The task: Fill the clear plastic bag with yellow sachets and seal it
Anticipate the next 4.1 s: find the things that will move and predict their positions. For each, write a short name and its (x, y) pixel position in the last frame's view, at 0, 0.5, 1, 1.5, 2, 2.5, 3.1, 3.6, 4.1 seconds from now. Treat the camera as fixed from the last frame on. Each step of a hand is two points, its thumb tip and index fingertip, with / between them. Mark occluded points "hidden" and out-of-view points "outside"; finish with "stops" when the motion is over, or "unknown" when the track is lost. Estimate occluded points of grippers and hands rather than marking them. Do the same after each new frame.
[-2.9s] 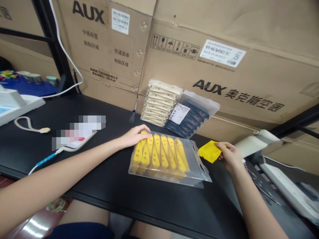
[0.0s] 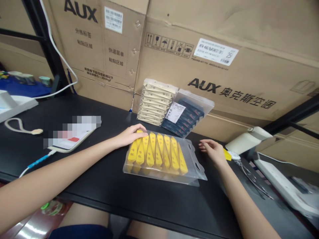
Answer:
yellow sachet: (226, 154) (226, 154) (212, 143) (222, 150) (223, 150) (224, 151) (221, 147) (218, 148) hidden
right hand: (201, 141)/(200, 142) (202, 147)/(206, 145) (207, 145)/(209, 145) (204, 146)/(205, 146) (203, 145)/(204, 145) (200, 143)/(200, 144) (213, 144)/(212, 143) (216, 151)/(220, 150) unknown

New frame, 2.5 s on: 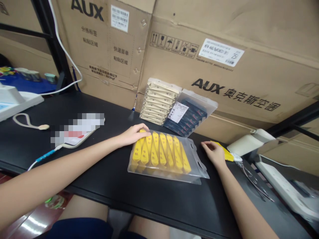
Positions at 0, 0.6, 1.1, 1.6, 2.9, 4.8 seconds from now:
clear plastic bag of yellow sachets: (166, 157) (165, 157) (164, 156) (165, 156) (163, 151) (163, 150)
yellow sachet: (185, 158) (185, 158) (185, 158) (185, 158) (181, 155) (181, 151)
yellow sachet: (226, 153) (223, 148) (220, 149) hidden (191, 145) (187, 152)
left hand: (150, 134)/(149, 133) (152, 134)/(150, 131) (151, 134)/(149, 131) (152, 134)/(150, 131) (149, 130)/(146, 127) (150, 131)/(147, 129)
right hand: (202, 144)/(202, 145) (215, 145)/(214, 144) (218, 152)/(222, 151) unknown

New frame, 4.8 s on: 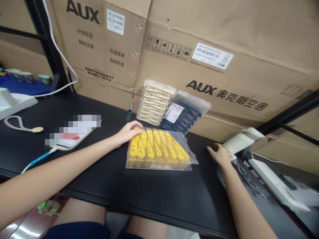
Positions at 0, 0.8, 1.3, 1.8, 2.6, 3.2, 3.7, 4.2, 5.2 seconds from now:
clear plastic bag of yellow sachets: (159, 149) (161, 149) (160, 149) (158, 150) (159, 150) (159, 147) (161, 148) (163, 128) (185, 122)
yellow sachet: (177, 150) (179, 150) (181, 152) (180, 152) (179, 152) (177, 145) (174, 144) (168, 119) hidden
yellow sachet: (182, 150) (184, 151) (186, 151) (186, 153) (188, 147) (182, 145) (179, 142) (171, 110) (192, 113)
left hand: (146, 131)/(143, 129) (147, 130)/(144, 128) (146, 129)/(144, 126) (147, 130)/(144, 127) (145, 130)/(143, 128) (144, 128)/(142, 127) (143, 128)/(141, 128) (143, 126)/(140, 107) (190, 106)/(199, 101)

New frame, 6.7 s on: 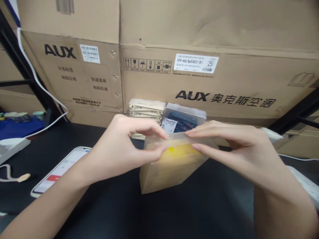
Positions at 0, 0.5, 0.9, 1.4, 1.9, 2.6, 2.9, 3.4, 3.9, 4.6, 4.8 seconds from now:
yellow sachet: (179, 151) (174, 148) (172, 145) (172, 145) (175, 148) (175, 147) (175, 148) (174, 148) (176, 148) (172, 150) (172, 150)
left hand: (161, 145)/(167, 140) (161, 137)/(164, 131) (163, 131)/(162, 129) (164, 133)/(163, 131) (164, 138)/(168, 138) (168, 138)/(163, 135) (167, 139)/(163, 135) (165, 140)/(163, 135) (167, 147)/(164, 150) (160, 141)/(164, 140) (157, 141)/(165, 140)
right hand: (195, 149)/(189, 139) (200, 138)/(208, 139) (198, 137)/(204, 134) (198, 137)/(196, 133) (197, 138)/(197, 131) (196, 140)/(190, 130) (196, 136)/(195, 131) (194, 139)/(188, 131) (194, 140)/(192, 131) (195, 140)/(198, 131) (194, 139)/(197, 136)

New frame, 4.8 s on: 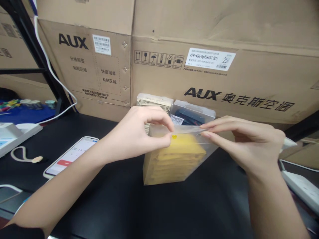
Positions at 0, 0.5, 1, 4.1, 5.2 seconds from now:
clear plastic bag of yellow sachets: (175, 155) (173, 154) (166, 159) (163, 162) (164, 163)
yellow sachet: (180, 145) (180, 142) (173, 147) (169, 148) (170, 148)
left hand: (166, 135)/(175, 135) (167, 135)/(176, 133) (158, 146)/(187, 132) (157, 148)/(185, 136) (155, 147)/(183, 137)
right hand: (204, 137)/(208, 134) (203, 135)/(206, 128) (195, 143)/(189, 131) (188, 142)/(184, 131) (189, 141)/(195, 127)

